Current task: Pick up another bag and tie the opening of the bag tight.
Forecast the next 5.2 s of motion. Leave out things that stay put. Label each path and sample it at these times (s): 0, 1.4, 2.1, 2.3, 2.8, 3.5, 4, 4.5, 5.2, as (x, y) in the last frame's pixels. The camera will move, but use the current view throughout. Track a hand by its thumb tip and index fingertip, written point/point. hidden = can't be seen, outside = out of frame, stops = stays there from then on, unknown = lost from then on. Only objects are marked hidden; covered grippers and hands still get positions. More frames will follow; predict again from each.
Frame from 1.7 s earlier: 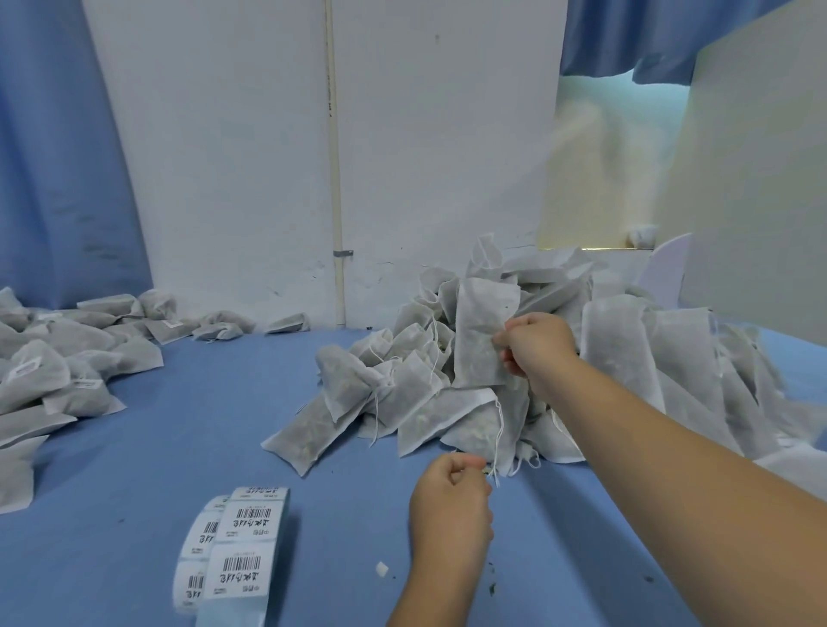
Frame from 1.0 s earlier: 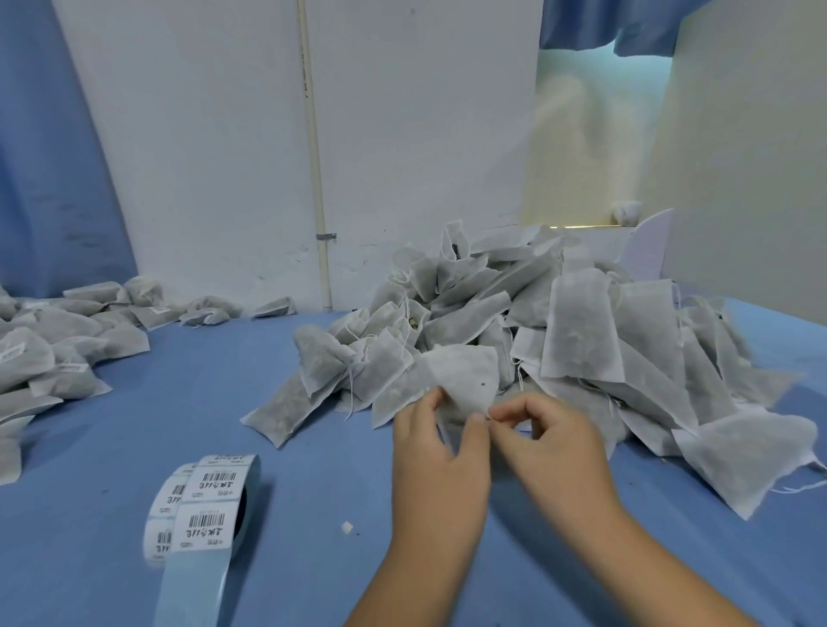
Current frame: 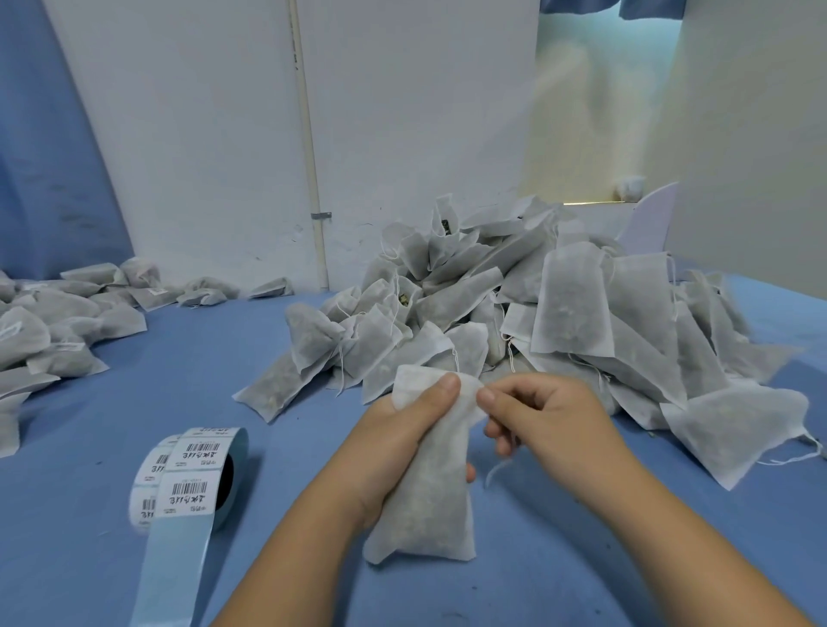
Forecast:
white drawstring sachet bag: (430, 472) (437, 476) (465, 559) (427, 560) (453, 556) (440, 564) (468, 564) (467, 554) (449, 557)
left hand: (469, 378)/(484, 405) (457, 419)/(492, 370) (529, 376)/(534, 425) (537, 373)/(522, 447) (520, 362)/(529, 405) (494, 395)/(484, 419) (527, 395)/(543, 447) (478, 376)/(482, 411) (492, 394)/(496, 425)
right hand: (479, 395)/(475, 413) (516, 366)/(516, 382) (524, 368)/(514, 390) (528, 354)/(530, 374) (496, 375)/(500, 405) (505, 379)/(496, 393) (492, 382)/(499, 413) (486, 386)/(480, 387) (484, 417)/(483, 424)

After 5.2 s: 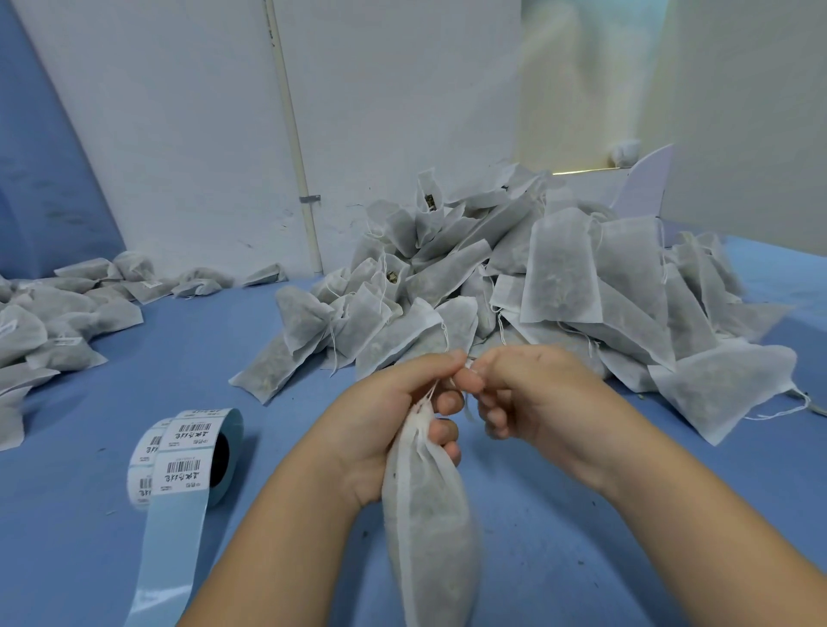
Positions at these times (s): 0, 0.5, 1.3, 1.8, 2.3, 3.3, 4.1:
white drawstring sachet bag: (432, 517) (427, 521) (428, 530) stops
left hand: (469, 360)/(474, 390) (460, 356)/(463, 391) (456, 352)/(456, 400) (460, 360)/(459, 407) (471, 360)/(466, 409) stops
right hand: (465, 384)/(464, 391) (476, 388)/(481, 401) (459, 392)/(447, 378) (461, 384)/(453, 385) (466, 394)/(470, 405) (476, 378)/(476, 396) (472, 391)/(471, 403)

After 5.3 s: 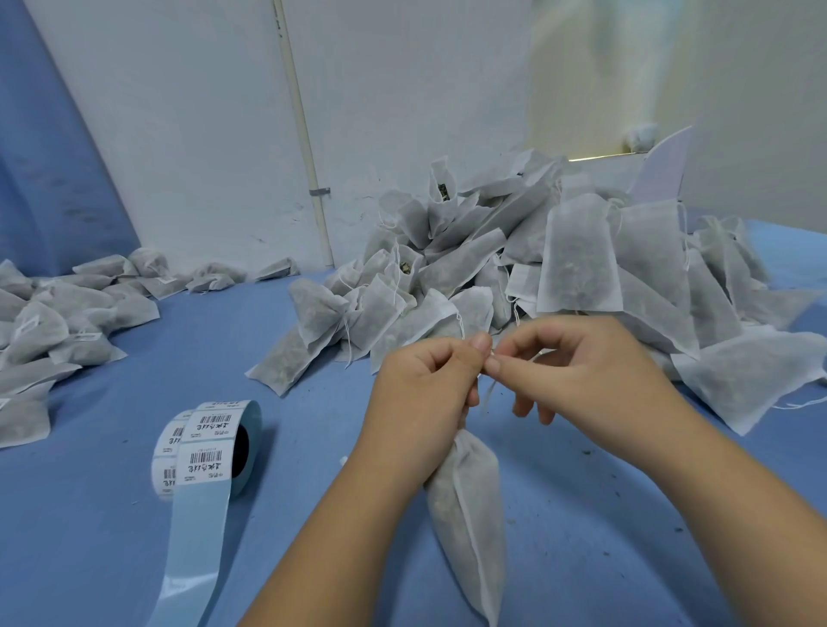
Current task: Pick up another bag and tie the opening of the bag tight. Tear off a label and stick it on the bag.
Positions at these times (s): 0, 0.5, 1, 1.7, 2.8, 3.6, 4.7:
white drawstring sachet bag: (468, 515) (449, 504) (429, 480) (424, 423) (137, 394) (32, 442) (35, 448)
roll of barcode labels with blue backing: (207, 450) (207, 450) (207, 450) (207, 450) (207, 450) (204, 451) (173, 462)
white barcode label: (204, 462) (204, 462) (204, 462) (204, 462) (204, 462) (204, 462) (195, 476)
left hand: (486, 331)/(496, 385) (471, 339)/(466, 384) (457, 384)/(449, 389) (408, 339)/(439, 380) (139, 394)/(171, 378) (20, 438)/(65, 412) (21, 449)/(78, 405)
right hand: (479, 360)/(491, 371) (502, 361)/(511, 374) (531, 339)/(535, 352) (459, 423)/(461, 431) (325, 519)/(302, 504) (194, 496)/(194, 447) (169, 487)/(166, 479)

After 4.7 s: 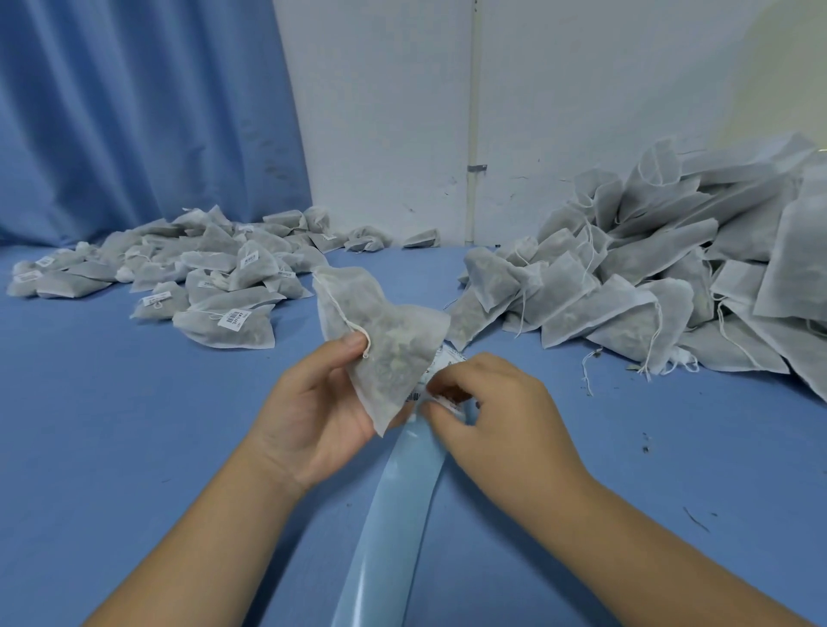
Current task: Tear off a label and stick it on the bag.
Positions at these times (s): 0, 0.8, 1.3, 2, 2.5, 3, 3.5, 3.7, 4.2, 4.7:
white drawstring sachet bag: (382, 343) (413, 394) (410, 397) (383, 377) (464, 318) (552, 347) (547, 363) (557, 373) (560, 376) (549, 368)
white barcode label: (443, 398) hidden hidden (524, 338) (691, 370) (686, 416) (671, 432) (688, 358) (646, 361) (647, 366)
left hand: (383, 341)/(404, 317) (417, 420)/(452, 389) (408, 421)/(445, 397) (389, 410)/(412, 369) (512, 333)/(525, 320) (647, 380)/(634, 354) (621, 352)/(619, 352) (612, 350)/(610, 349) (630, 358)/(646, 366) (632, 357)/(644, 365)
right hand: (428, 401)/(424, 394) (437, 390)/(440, 394) (459, 390)/(454, 391) (543, 332)/(537, 333) (717, 363)/(707, 361) (713, 403)/(721, 405) (680, 416)/(700, 423) (713, 353)/(729, 358) (669, 383)/(668, 383) (656, 407)/(644, 409)

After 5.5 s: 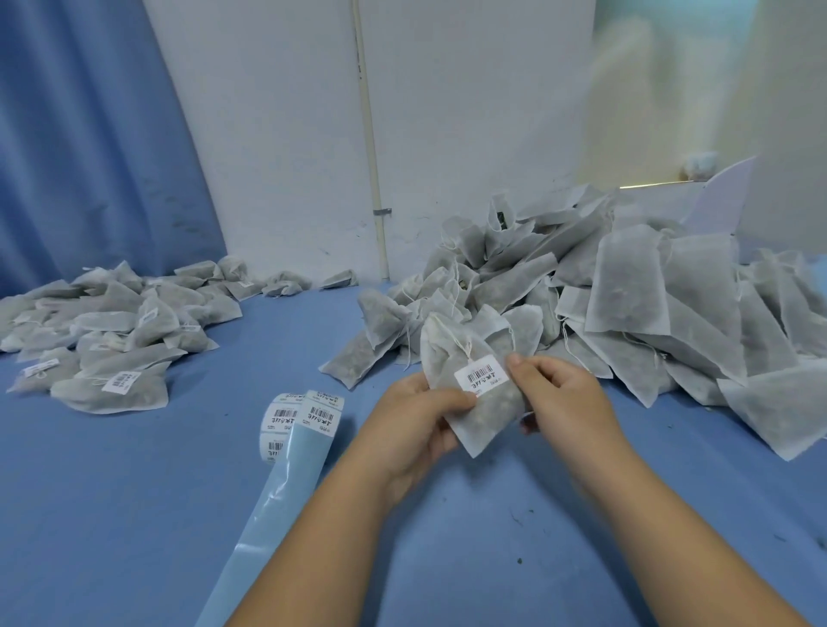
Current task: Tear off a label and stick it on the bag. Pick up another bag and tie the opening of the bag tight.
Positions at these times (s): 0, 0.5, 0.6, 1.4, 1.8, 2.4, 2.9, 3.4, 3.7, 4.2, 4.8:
white drawstring sachet bag: (472, 381) (290, 379) (259, 390) (259, 319) stops
white drawstring sachet bag: (485, 324) (485, 324) (485, 324) (485, 324) (485, 324) (485, 324) (465, 337) (509, 356) (494, 366) (464, 357) (472, 376)
white barcode label: (482, 376) (261, 366) (219, 375) hidden hidden hidden hidden hidden hidden hidden hidden
left hand: (471, 403)/(483, 376) (252, 388)/(263, 373) (210, 397)/(215, 390) (181, 341)/(186, 328) (385, 315)/(393, 307) (447, 390)/(462, 377) (450, 390)/(465, 377) (464, 360)/(456, 340) (544, 395)/(473, 318) (470, 374)/(442, 311) (473, 399)/(481, 348)
right hand: (507, 353)/(498, 383) (337, 349)/(324, 361) (288, 341)/(275, 353) (296, 349)/(286, 360) (433, 368)/(426, 380) (505, 375)/(497, 376) (495, 324)/(504, 335) (520, 321)/(522, 330) (507, 353)/(505, 356) (528, 353)/(526, 385) (542, 354)/(593, 374)

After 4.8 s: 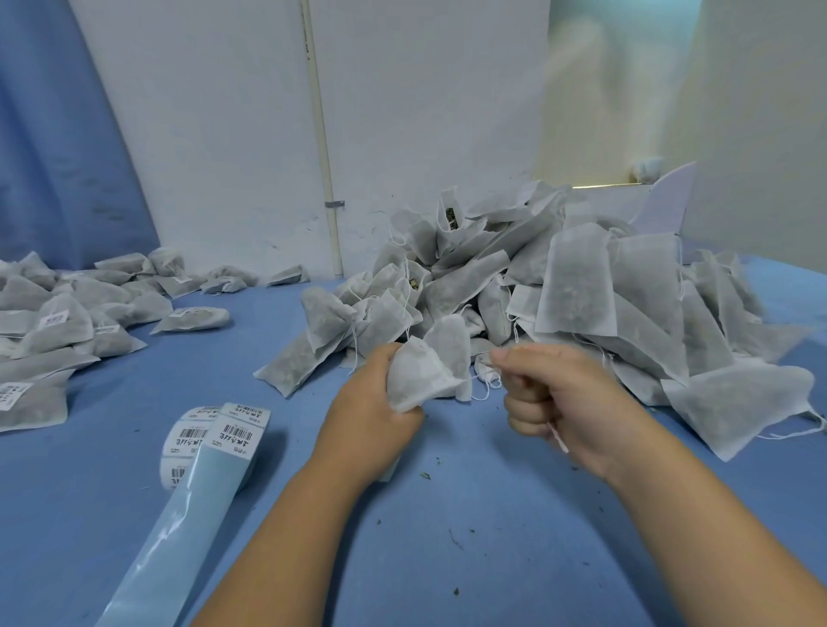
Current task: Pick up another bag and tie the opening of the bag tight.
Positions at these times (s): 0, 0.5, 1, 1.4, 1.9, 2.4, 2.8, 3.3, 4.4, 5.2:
white drawstring sachet bag: (413, 384) (457, 410) (521, 420) (432, 467) (475, 485) (456, 484) (461, 496) (471, 504) (454, 527) (456, 514)
left hand: (416, 408)/(424, 353) (449, 423)/(473, 405) (575, 446)/(569, 345) (557, 419)/(571, 397) (521, 381)/(524, 427) (454, 372)/(485, 354) (494, 394)/(471, 422) (468, 360)/(484, 397) (478, 380)/(481, 414) (467, 348)/(470, 391)
right hand: (486, 359)/(538, 382) (587, 295)/(627, 335) (549, 305)/(561, 342) (524, 320)/(548, 355) (510, 337)/(529, 364) (465, 384)/(455, 393) (484, 376)/(482, 383) (483, 357)/(480, 356) (482, 399)/(472, 411) (473, 355)/(475, 365)

